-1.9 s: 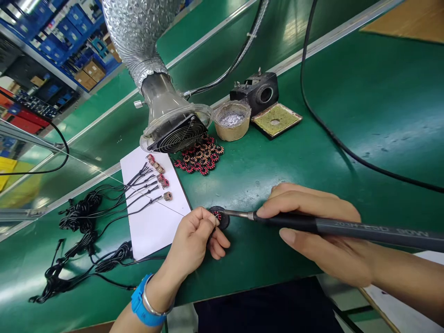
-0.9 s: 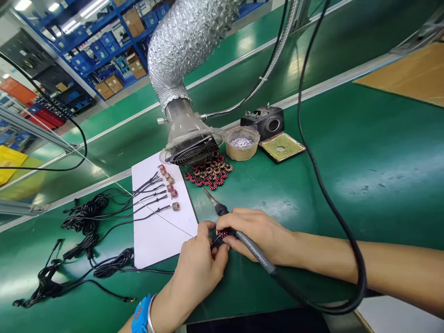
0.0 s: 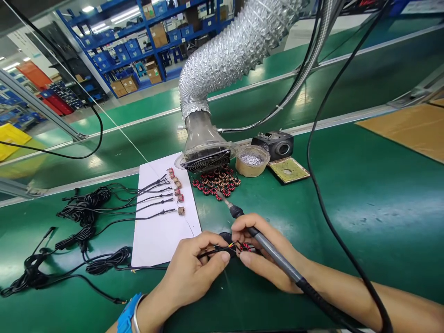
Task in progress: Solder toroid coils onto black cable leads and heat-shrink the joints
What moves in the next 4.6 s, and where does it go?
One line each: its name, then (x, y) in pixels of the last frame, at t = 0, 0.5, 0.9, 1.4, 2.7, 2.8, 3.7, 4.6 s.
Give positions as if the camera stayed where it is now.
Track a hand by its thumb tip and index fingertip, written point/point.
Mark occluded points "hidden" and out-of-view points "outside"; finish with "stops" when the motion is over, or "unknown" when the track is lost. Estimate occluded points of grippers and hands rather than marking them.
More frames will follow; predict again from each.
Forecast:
soldering iron: (262, 240) (262, 246) (262, 249) (260, 249) (261, 244) (262, 244) (259, 252) (256, 245)
thin solder wire: (135, 148) (143, 149) (142, 159) stops
red-wound toroid coil: (246, 248) (243, 252) (243, 256) (243, 257) (250, 249) (250, 249) (249, 252) (249, 253)
left hand: (227, 254)/(227, 251) (227, 250)/(231, 254) (229, 249)/(231, 260) (229, 250)/(231, 262) (227, 256)/(230, 261) (227, 256)/(229, 260) (225, 261)/(229, 263) (226, 254)/(228, 260)
right hand: (242, 255)/(235, 233) (243, 252)/(234, 240) (242, 253)/(232, 244) (239, 249)/(229, 241) (241, 254)/(231, 238) (242, 254)/(232, 238) (240, 254)/(226, 242) (241, 263)/(225, 238)

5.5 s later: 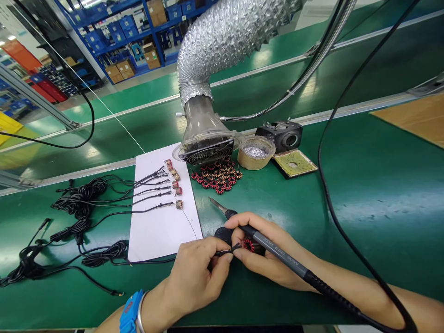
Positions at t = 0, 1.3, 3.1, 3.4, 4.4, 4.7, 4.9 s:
soldering iron: (261, 240) (264, 248) (220, 214) (169, 206) (181, 206) (260, 203) (256, 195)
thin solder wire: (142, 150) (140, 148) outside (19, 173) (61, 168) (92, 163) (132, 152)
red-wound toroid coil: (251, 244) (250, 249) (206, 197) (172, 195) (180, 201) stops
bundled black cable: (107, 253) (107, 254) (29, 222) (66, 203) (81, 204) (81, 199) (81, 199)
left hand: (226, 256)/(229, 254) (224, 254)/(231, 256) outside (31, 223)/(32, 212) (61, 221)/(65, 219) (94, 220)/(100, 220) (139, 216)/(145, 224)
right hand: (239, 253)/(227, 231) (245, 256)/(233, 242) (190, 205)/(184, 199) (162, 202)/(151, 203) (171, 203)/(162, 202) (237, 190)/(233, 183) (241, 191)/(245, 187)

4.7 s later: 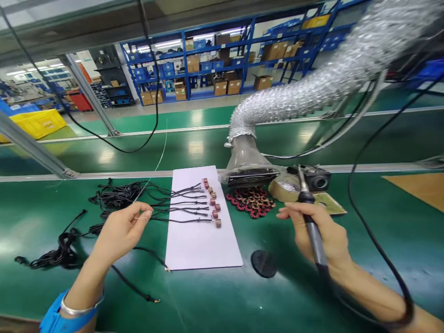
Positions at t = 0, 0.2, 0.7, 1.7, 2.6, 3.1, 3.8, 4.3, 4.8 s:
soldering iron: (312, 229) (298, 224) (284, 226) (252, 230) (298, 261) (290, 266) (303, 262) (305, 264) (307, 269)
thin solder wire: (158, 165) (196, 163) (179, 157) (180, 162) (210, 154) (206, 158) (206, 160) (202, 161) (200, 161)
copper-wound toroid coil: hidden hidden hidden hidden (275, 255) (266, 260) (276, 253) (278, 258) (275, 257)
left hand: (150, 214)/(149, 216) (194, 219)/(193, 229) (189, 213)/(192, 210) (191, 214)/(195, 212) (244, 248)/(247, 248) (260, 274)/(260, 259) (266, 263)/(265, 273) (264, 256)/(260, 271) (260, 268)/(262, 281)

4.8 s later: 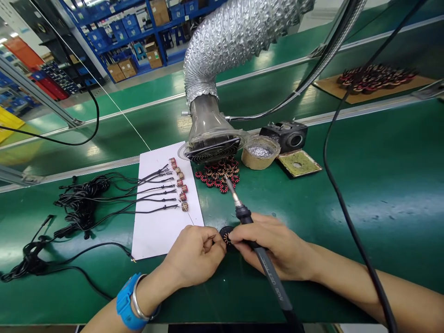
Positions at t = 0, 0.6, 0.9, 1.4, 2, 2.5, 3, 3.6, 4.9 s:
soldering iron: (257, 244) (264, 237) (253, 234) (248, 247) (257, 250) (269, 243) (254, 244) (263, 242) hidden
thin solder wire: (146, 144) (158, 136) (155, 139) (144, 145) (142, 152) (146, 144) (159, 138) (160, 140) hidden
copper-wound toroid coil: (228, 238) (229, 238) (231, 240) (231, 239) (230, 239) (233, 239) (230, 238) (235, 238) (225, 254)
left hand: (219, 247)/(220, 259) (227, 245)/(231, 237) (229, 249)/(226, 236) (227, 241)/(215, 253) (234, 246)/(225, 265) (223, 250)/(222, 259) (220, 238)/(221, 244) (225, 250)/(230, 246) (73, 288)/(89, 279)
right hand: (244, 242)/(234, 243) (252, 237)/(235, 225) (247, 238)/(229, 224) (239, 239)/(223, 234) (241, 248)/(231, 240) (251, 237)/(241, 227) (244, 241)/(230, 231) (251, 240)/(236, 227) unknown

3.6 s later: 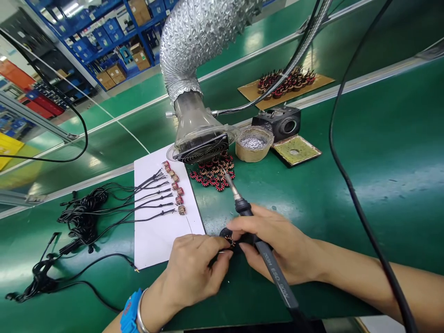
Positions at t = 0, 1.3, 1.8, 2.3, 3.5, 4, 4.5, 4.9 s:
soldering iron: (260, 242) hidden hidden (260, 253) (242, 233) (239, 239) (237, 236) (247, 240)
thin solder wire: (144, 148) hidden hidden (87, 149) (103, 152) (115, 144) (111, 151) (116, 149)
bundled black cable: (37, 287) (37, 287) (23, 310) outside (133, 292) (121, 300) (97, 316) (90, 324)
left hand: (224, 253)/(228, 248) (79, 307)/(94, 295) outside (157, 269)/(161, 270) (206, 239)/(209, 254) (211, 250)/(214, 255) (200, 237)/(209, 246) (205, 236)/(210, 241)

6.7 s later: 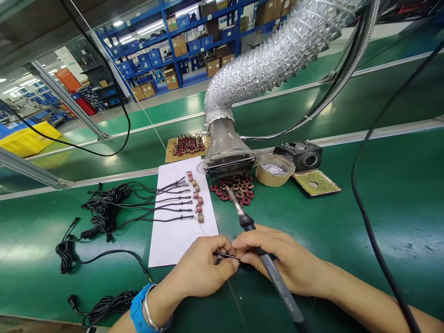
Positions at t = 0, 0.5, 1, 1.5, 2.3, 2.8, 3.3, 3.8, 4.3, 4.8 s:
soldering iron: (264, 254) (269, 261) (261, 262) (361, 294) (354, 295) (348, 318) (352, 325) (353, 326) (269, 267) (263, 269)
thin solder wire: (165, 148) (159, 149) (158, 151) (158, 155) (162, 166) (162, 164) (163, 166) (164, 167) (160, 164) (164, 162)
copper-wound toroid coil: hidden (238, 261) (243, 258) (247, 255) (247, 255) (247, 255) (247, 255) (247, 255) (241, 254) (239, 253)
bundled black cable: (111, 307) (110, 307) (112, 305) (117, 300) stops
left hand: (236, 262)/(240, 263) (237, 256)/(235, 263) (234, 252)/(233, 262) (233, 249)/(233, 256) (235, 249)/(234, 258) (234, 250)/(235, 259) (236, 251)/(235, 259) (236, 251)/(235, 260) (238, 249)/(236, 263) (237, 251)/(237, 265)
right hand: (246, 255)/(236, 249) (247, 253)/(237, 249) (251, 258)/(234, 251) (307, 272)/(292, 257) (302, 275)/(291, 264) (301, 295)/(285, 277) (307, 301)/(290, 280) (309, 302)/(292, 279) (253, 257)/(238, 247) (250, 261)/(234, 243)

